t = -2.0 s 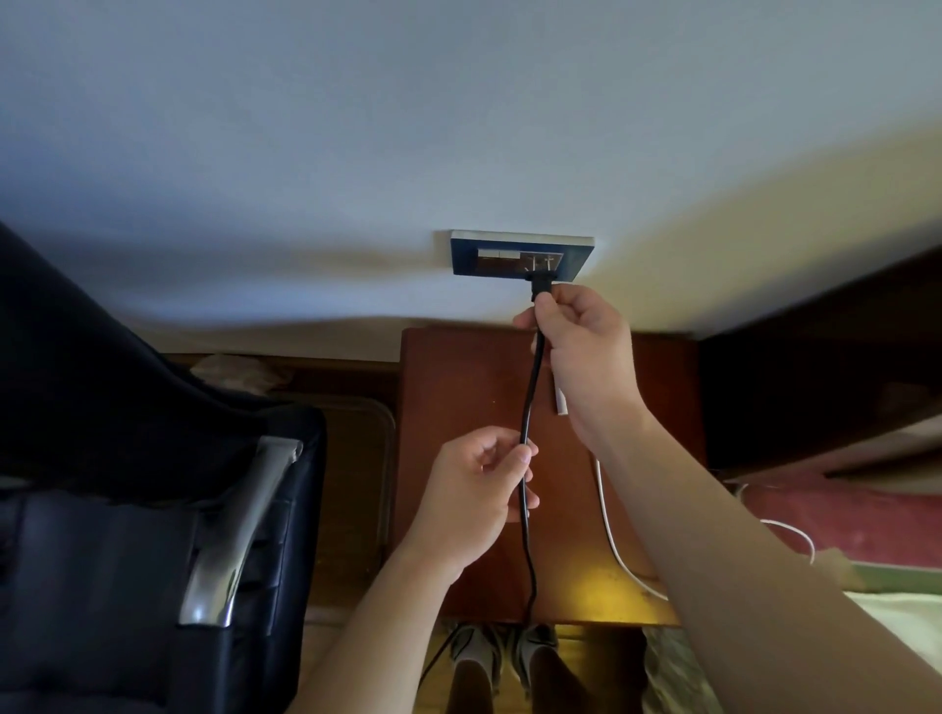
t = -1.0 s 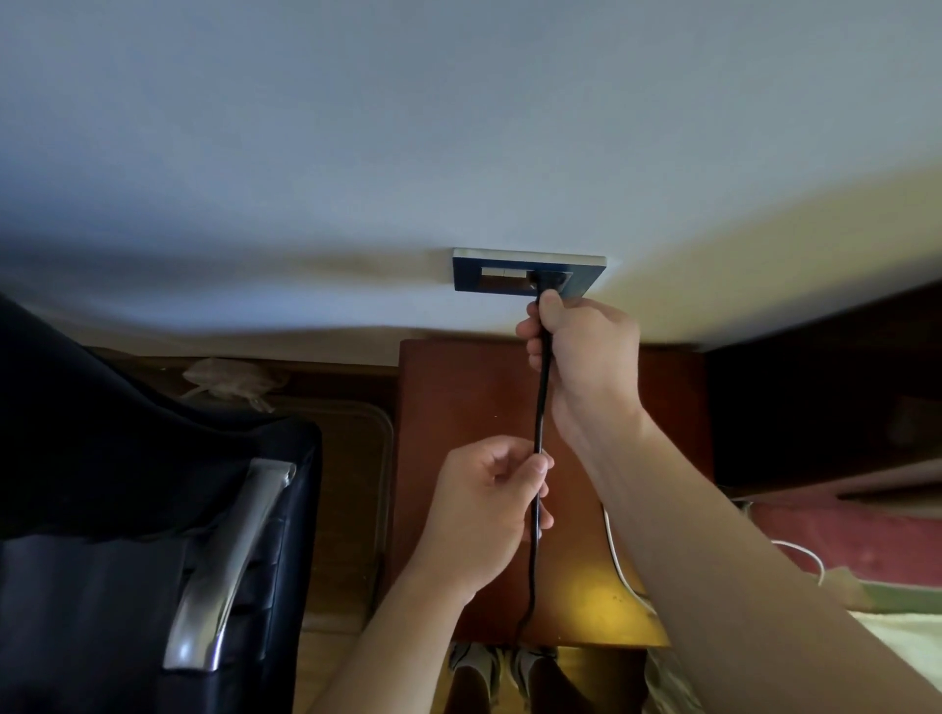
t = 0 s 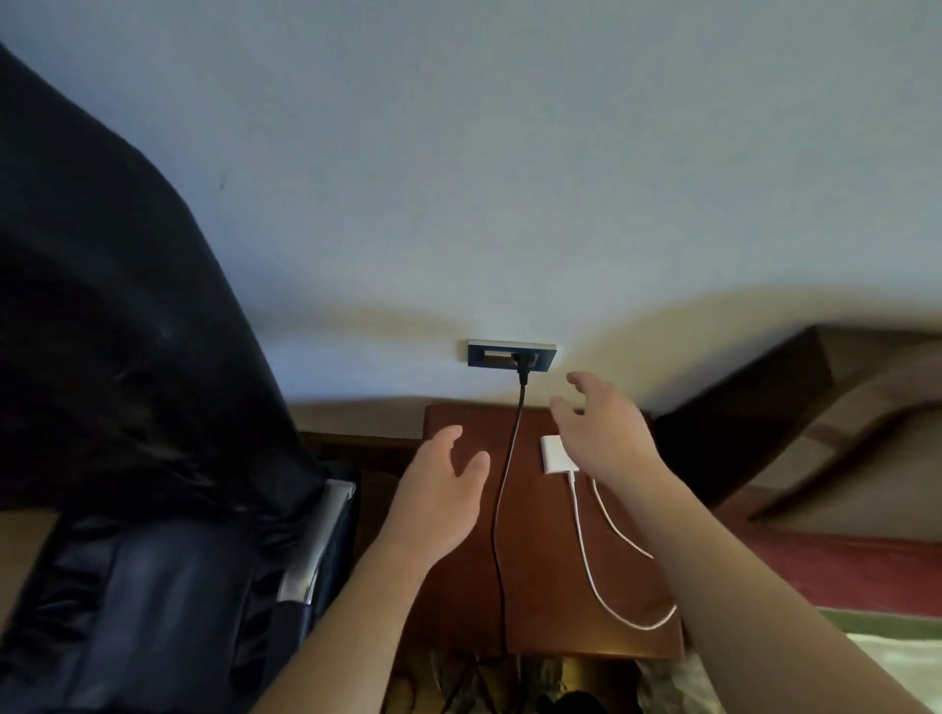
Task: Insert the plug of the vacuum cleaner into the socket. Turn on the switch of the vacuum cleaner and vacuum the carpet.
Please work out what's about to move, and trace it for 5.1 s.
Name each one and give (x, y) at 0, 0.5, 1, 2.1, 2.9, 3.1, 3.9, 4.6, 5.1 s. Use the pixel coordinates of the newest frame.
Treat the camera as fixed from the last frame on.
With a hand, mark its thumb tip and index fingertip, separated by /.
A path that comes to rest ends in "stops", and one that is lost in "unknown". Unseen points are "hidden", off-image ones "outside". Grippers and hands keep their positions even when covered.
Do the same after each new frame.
left hand: (484, 445)/(463, 412) (429, 357)/(418, 321) (346, 261)/(331, 161) unknown
right hand: (558, 394)/(565, 370) (662, 346)/(660, 344) (833, 281)/(783, 251) unknown

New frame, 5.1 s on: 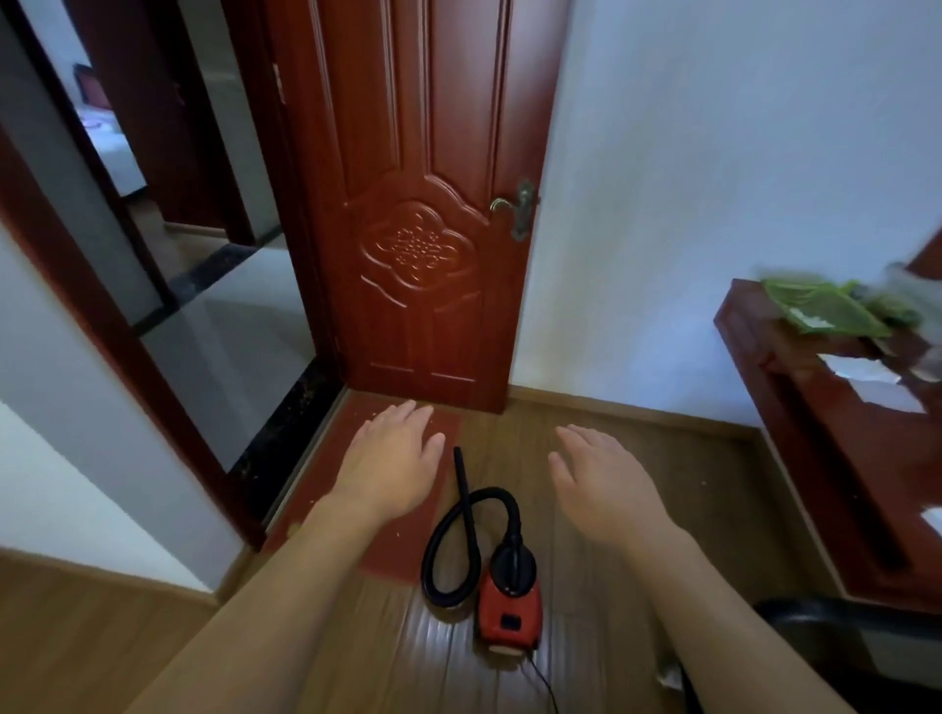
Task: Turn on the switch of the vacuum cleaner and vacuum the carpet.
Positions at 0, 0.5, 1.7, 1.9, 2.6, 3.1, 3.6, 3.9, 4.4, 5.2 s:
black vacuum wand with hose: (467, 504) (467, 504) (467, 504) (467, 504) (467, 504) (469, 516) (471, 519) (476, 519) (474, 538) (482, 560)
left hand: (438, 429)/(427, 399) (476, 397)/(464, 379) (486, 477)/(480, 472) (484, 505)/(479, 500) (477, 550)/(469, 552) (481, 542)/(477, 544) (479, 548)/(478, 550) (482, 554)/(482, 551) (480, 592)/(478, 582) (492, 625)/(488, 614)
right hand: (551, 448)/(556, 418) (561, 411)/(564, 413) (519, 509)/(522, 518) (516, 536)/(520, 543) (506, 599)/(515, 599) (515, 607)/(523, 598) (517, 609)/(523, 601) (519, 608)/(523, 601) (515, 605)/(520, 599) (506, 619)/(522, 600)

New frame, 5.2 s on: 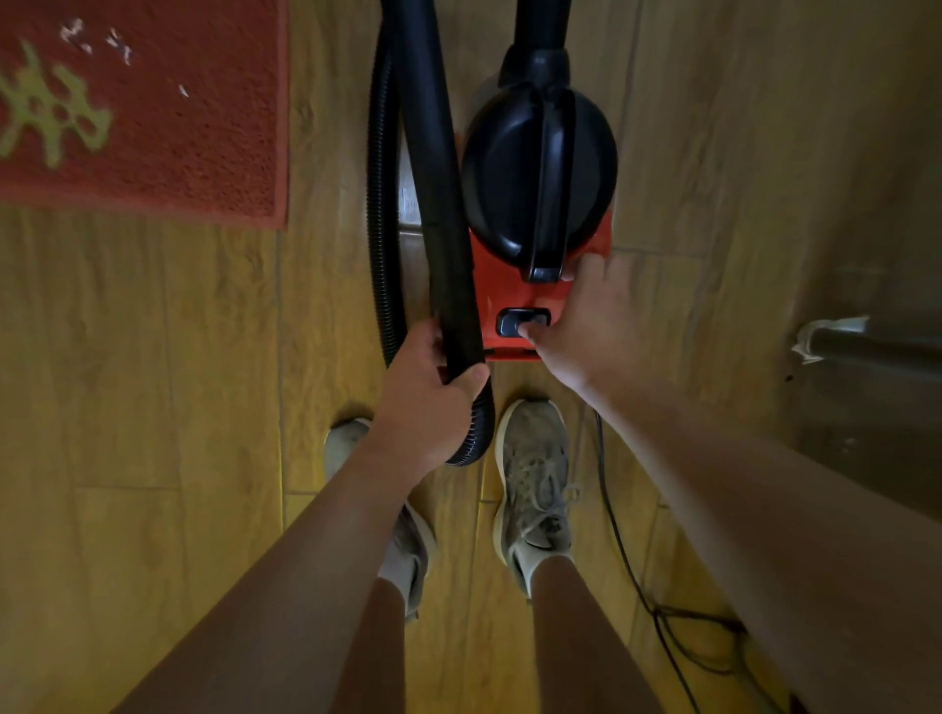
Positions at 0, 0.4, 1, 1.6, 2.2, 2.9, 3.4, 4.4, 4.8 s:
black vacuum wand with hose: (434, 169) (434, 183) (435, 177) (437, 198) (426, 188) (428, 149) (424, 142) (319, 114) (261, 146)
red and black canister vacuum cleaner: (537, 206) (537, 206) (537, 206) (537, 206) (537, 206) (537, 206) (537, 206) (498, 203) (485, 205)
left hand: (482, 363)/(469, 329) (475, 384)/(465, 346) (477, 381)/(464, 342) (477, 384)/(468, 347) (481, 369)/(470, 328) (473, 358)/(467, 315) (454, 373)/(445, 325) (171, 108)/(163, 65) (65, 52)/(67, 43)
right hand: (519, 321)/(565, 267) (516, 321)/(566, 273) (529, 317)/(563, 257) (525, 315)/(563, 263) (525, 315)/(564, 263) (528, 326)/(578, 263) (406, 269)/(444, 211) (269, 316)/(272, 290) (228, 347)/(237, 321)

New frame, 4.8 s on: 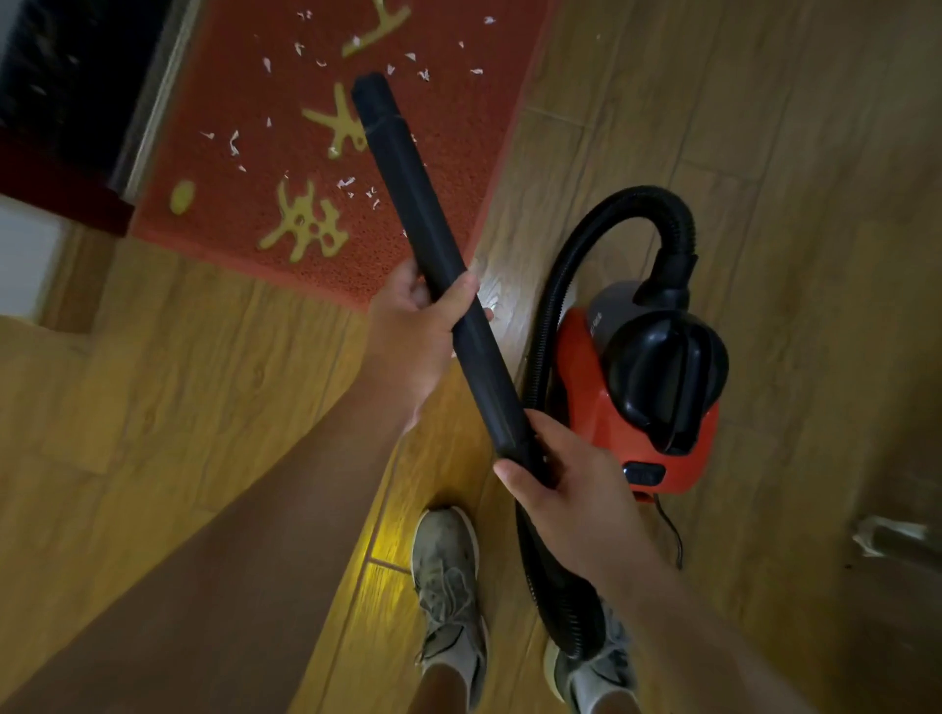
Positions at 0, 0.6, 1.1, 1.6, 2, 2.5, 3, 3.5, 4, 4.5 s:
black vacuum wand with hose: (446, 280) (398, 276) (376, 282) (393, 253) (352, 246) (339, 223) (377, 243) (400, 246) (420, 260) (426, 230)
left hand: (471, 276)/(461, 264) (429, 287)/(417, 280) (402, 283)/(394, 276) (403, 239)/(389, 224) (360, 234)/(339, 217) (352, 232)/(323, 209) (389, 255)/(362, 235) (411, 261)/(384, 240) (430, 275)/(406, 253) (436, 239)/(411, 217)
right hand: (499, 457)/(501, 439) (435, 360)/(441, 357) (418, 352)/(429, 373) (429, 323)/(430, 314) (376, 304)/(372, 263) (350, 270)/(348, 226) (391, 275)/(386, 245) (416, 276)/(412, 244) (436, 295)/(432, 266) (440, 260)/(438, 236)

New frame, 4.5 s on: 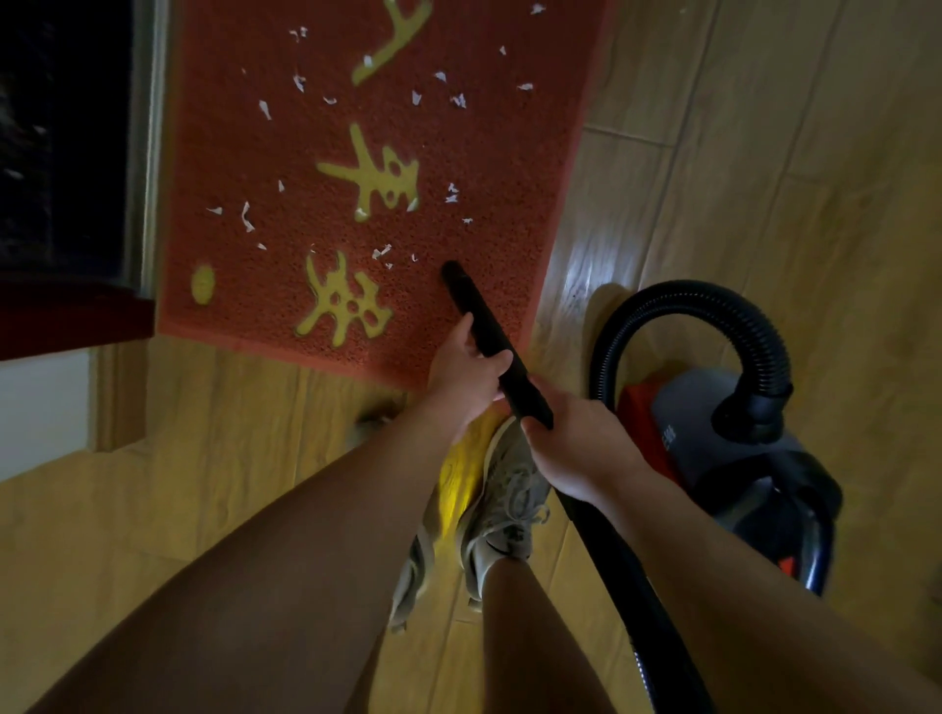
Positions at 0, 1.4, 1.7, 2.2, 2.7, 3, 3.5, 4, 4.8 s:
black vacuum wand with hose: (496, 350) (418, 338) (395, 324) (377, 308) (360, 322) (349, 327) (344, 308) (332, 304) (288, 286)
left hand: (507, 355)/(470, 314) (430, 344)/(397, 309) (409, 330)/(375, 296) (393, 316)/(360, 285) (373, 329)/(344, 303) (364, 335)/(335, 309) (360, 314)/(330, 287) (348, 311)/(320, 285) (304, 292)/(285, 271)
right hand: (524, 410)/(513, 365) (443, 392)/(427, 348) (419, 378)/(409, 334) (399, 362)/(390, 321) (379, 372)/(371, 333) (371, 373)/(362, 335) (363, 355)/(349, 314) (351, 350)/(341, 305) (299, 326)/(300, 281)

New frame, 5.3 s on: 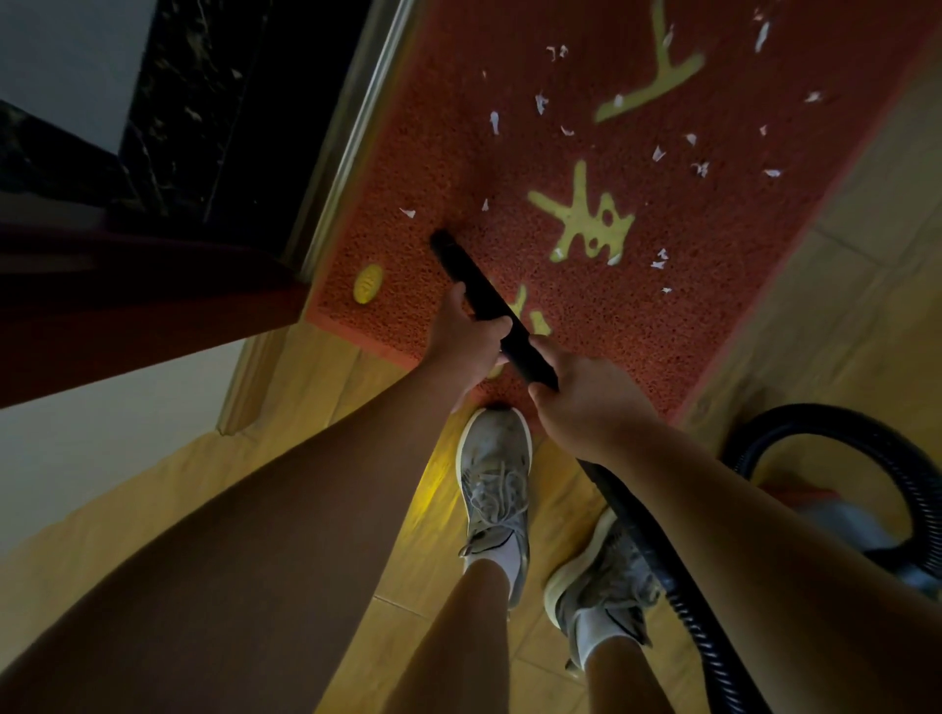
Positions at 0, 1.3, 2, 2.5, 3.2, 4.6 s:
black vacuum wand with hose: (497, 315) (548, 308) (598, 349) (639, 362) (687, 373) (717, 380)
left hand: (505, 321)/(466, 285) (553, 314)/(514, 271) (606, 356)/(564, 306) (644, 372)/(604, 318) (688, 382)/(652, 325) (716, 388)/(685, 330)
right hand: (530, 376)/(525, 320) (579, 372)/(566, 323) (632, 420)/(627, 362) (672, 436)/(664, 384) (715, 446)/(703, 407) (740, 454)/(728, 417)

